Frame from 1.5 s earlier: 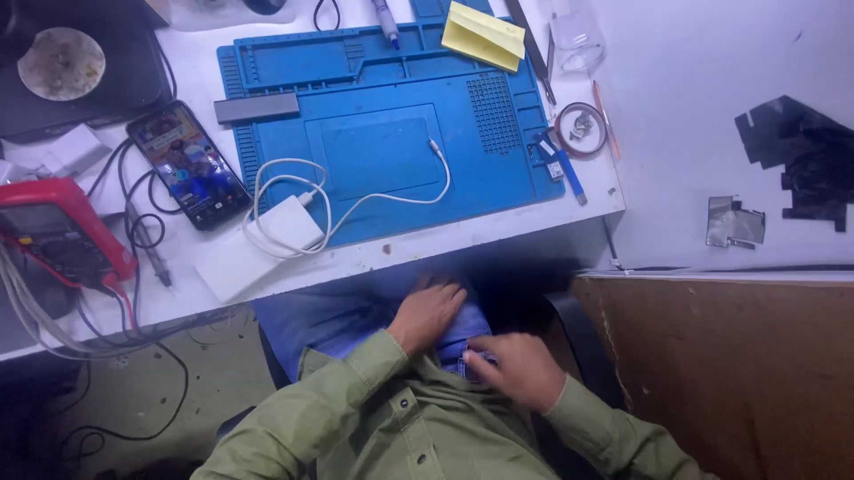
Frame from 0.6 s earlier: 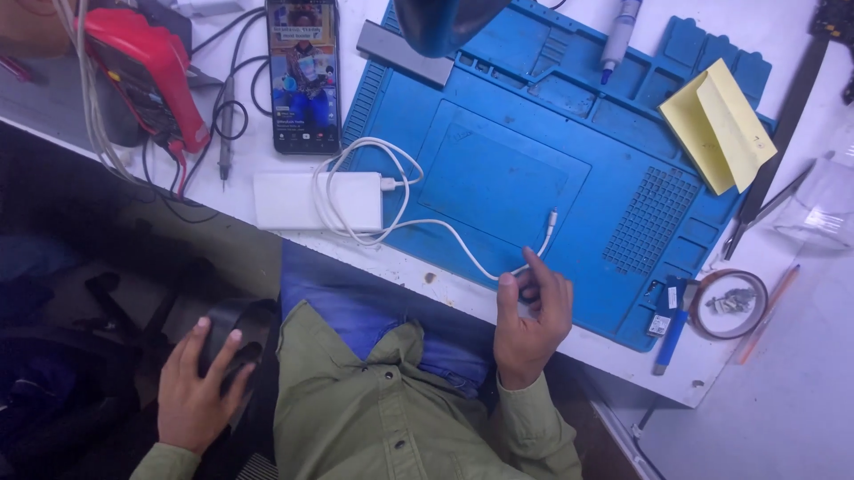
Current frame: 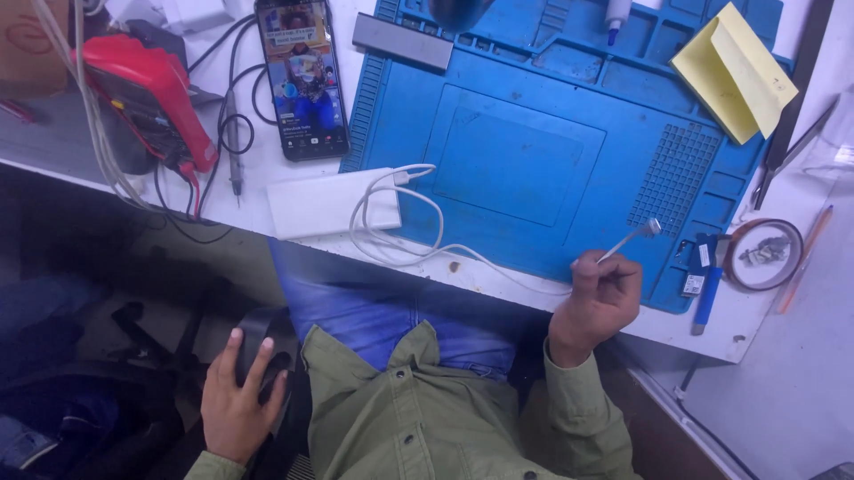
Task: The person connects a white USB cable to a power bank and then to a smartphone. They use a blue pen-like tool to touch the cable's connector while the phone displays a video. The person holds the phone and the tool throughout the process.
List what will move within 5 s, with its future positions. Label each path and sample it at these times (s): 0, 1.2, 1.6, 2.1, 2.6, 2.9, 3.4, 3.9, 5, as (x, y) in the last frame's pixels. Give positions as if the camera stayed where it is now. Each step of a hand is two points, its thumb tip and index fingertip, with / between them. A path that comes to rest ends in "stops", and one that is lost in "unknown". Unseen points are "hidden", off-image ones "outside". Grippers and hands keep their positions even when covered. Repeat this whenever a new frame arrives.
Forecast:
white USB cable: (430, 253) (463, 273) (467, 270) (459, 276) (467, 305) (505, 293) (473, 320) (478, 319) (468, 312)
left hand: (281, 371)/(270, 343) (405, 187)/(402, 173) (415, 183)/(417, 172) (421, 189)/(425, 177) (464, 246)/(482, 242) (490, 264)/(495, 258) (490, 266)/(501, 254) (487, 269)/(501, 262) (483, 266)/(496, 259)
right hand: (590, 259)/(595, 273) (574, 242)/(574, 237) (576, 244)/(575, 235) (571, 244)/(571, 233) (602, 267)/(560, 272) (594, 274)/(568, 248) (544, 263)/(548, 258) (546, 267)/(551, 261) (562, 274)/(548, 252)

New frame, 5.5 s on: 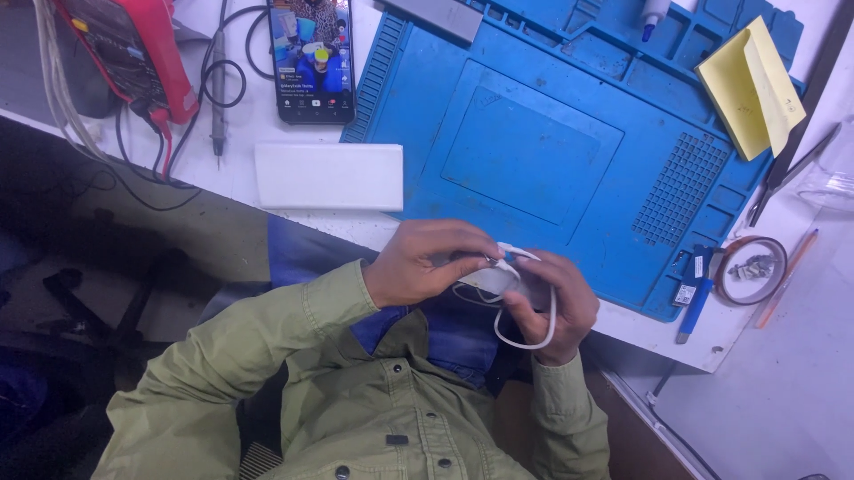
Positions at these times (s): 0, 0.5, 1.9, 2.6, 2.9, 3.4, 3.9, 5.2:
white USB cable: (498, 301) (509, 303) (458, 335) (480, 313) (478, 294) (465, 338) (494, 321) (504, 298)
white power bank: (330, 177) (331, 177) (373, 245) (373, 230) (378, 216) (386, 186) (397, 176) (396, 178)
left hand: (488, 260)/(503, 253) (397, 212)/(378, 138) (428, 290)/(434, 250) (431, 271)/(446, 233) (441, 260)/(461, 227) (469, 205)/(470, 153) (483, 190)/(482, 136) (487, 221)/(489, 173)
right hand: (504, 289)/(522, 262) (524, 277)/(521, 268) (445, 271)/(446, 275) (486, 275)/(491, 238) (519, 258)/(523, 230) (580, 231)/(581, 199) (665, 230)/(752, 215) (659, 225)/(702, 201)

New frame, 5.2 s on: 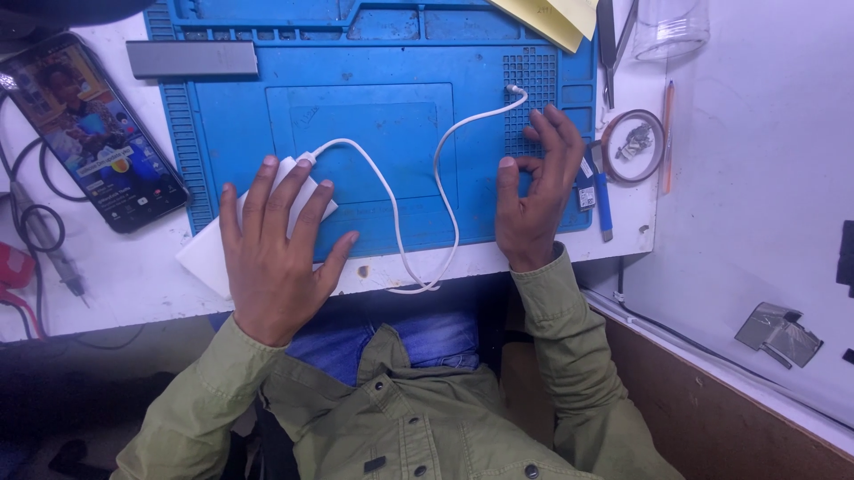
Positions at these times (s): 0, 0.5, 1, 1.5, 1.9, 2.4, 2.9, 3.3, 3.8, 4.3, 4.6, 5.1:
blue pen-like pry tool: (602, 203) (602, 203) (602, 203) (602, 203) (602, 203) (602, 203) (602, 203) (609, 208) (610, 211) (611, 208) (619, 206) (447, 250)
left hand: (358, 229)/(330, 188) (363, 227)/(337, 188) (362, 236)/(337, 195) (360, 239)/(340, 198) (365, 240)/(345, 202) (362, 241)/(344, 202) (368, 239)/(347, 198) (366, 239)/(347, 198) (360, 241)/(348, 215) (363, 253)/(358, 242) (397, 274)/(405, 267) (375, 259)/(363, 228)
right hand: (510, 156)/(535, 116) (505, 158)/(520, 127) (422, 69)/(427, 64) (402, 49)/(412, 51) (421, 42)/(427, 57) (588, 159)/(585, 168) (582, 208)/(589, 206) (601, 206)/(603, 210) (603, 208)/(616, 201) (614, 204)/(616, 197) (629, 204)/(633, 192) (458, 259)/(457, 247)

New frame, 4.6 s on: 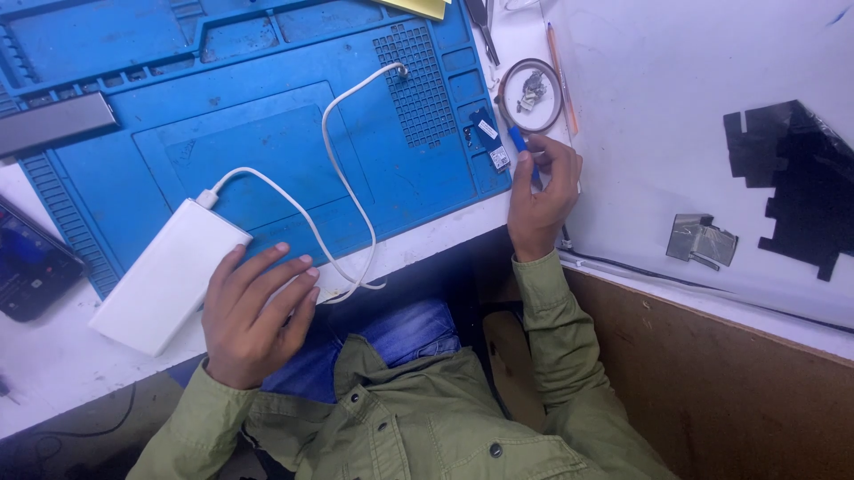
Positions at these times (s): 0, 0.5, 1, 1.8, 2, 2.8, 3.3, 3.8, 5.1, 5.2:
blue pen-like pry tool: (526, 156) (360, 245) (306, 261) (311, 263) (313, 261) (314, 264) (312, 260) (312, 257) (325, 259) (327, 264)
left hand: (319, 282)/(323, 273) (287, 273)/(262, 246) (259, 274)/(249, 258) (261, 276)/(254, 263) (298, 277)/(284, 262) (296, 266)/(297, 265) (267, 280)/(271, 275) (330, 348)/(327, 351) (339, 353)/(337, 306) (325, 337)/(318, 321)
right hand: (531, 151)/(533, 139) (374, 250)/(367, 239) (320, 271)/(322, 245) (336, 255)/(333, 253) (338, 254)/(333, 256) (330, 261)/(328, 271) (334, 256)/(328, 263) (336, 253)/(329, 254) (335, 260)/(345, 244) (336, 264)/(346, 247)

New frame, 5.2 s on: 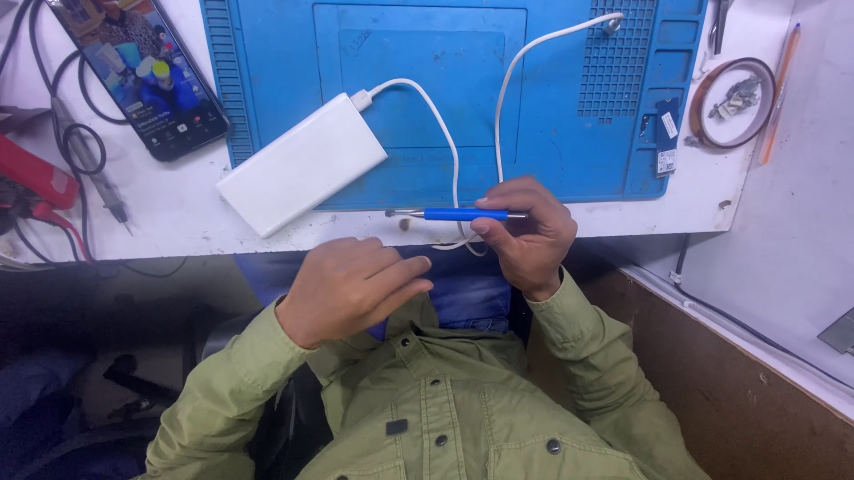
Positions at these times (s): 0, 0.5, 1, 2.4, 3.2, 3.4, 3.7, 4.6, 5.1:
blue pen-like pry tool: (460, 213) (458, 230) (447, 230) (446, 223) (451, 225) (451, 224) (451, 225) (467, 221) (469, 219)
left hand: (428, 284)/(423, 265) (414, 238)/(414, 225) (408, 238)/(408, 222) (396, 231)/(394, 216) (392, 235)/(398, 225) (394, 238)/(398, 227) (398, 238)/(397, 230) (177, 151)/(95, 112) (152, 132)/(60, 73)
right hand: (471, 217)/(480, 203) (465, 236)/(474, 217) (457, 232)/(468, 213) (462, 224)/(467, 210) (470, 217)/(474, 207) (471, 216)/(474, 207) (470, 216)/(474, 208) (498, 215)/(493, 207) (499, 213)/(494, 207)

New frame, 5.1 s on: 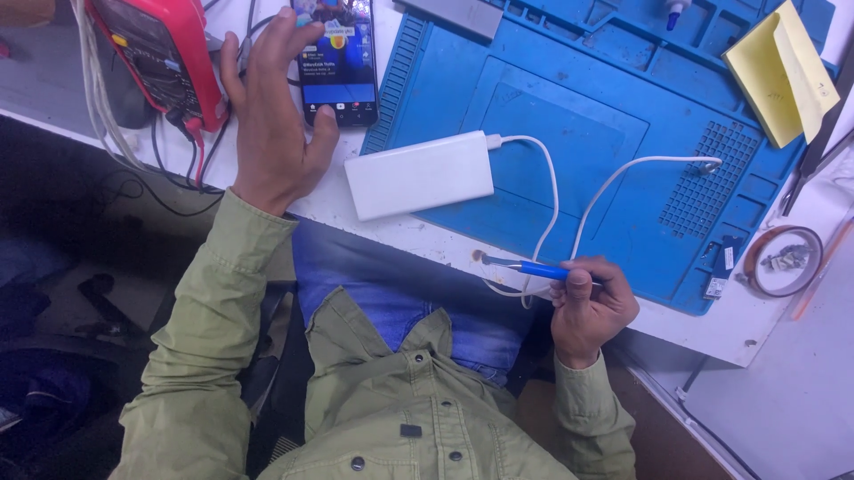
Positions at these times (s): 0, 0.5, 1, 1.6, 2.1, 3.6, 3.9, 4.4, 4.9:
black smartphone: (335, 47) (335, 48) (337, 49) (335, 45) (335, 45) (342, 34) (357, 59) (428, 53) (439, 54)
left hand: (333, 100)/(295, 30) (329, 106)/(298, 37) (330, 106)/(300, 39) (380, 126)/(267, 13) (387, 125)/(277, 17) (364, 106)/outside (377, 126)/outside (428, 111)/outside (436, 124)/outside

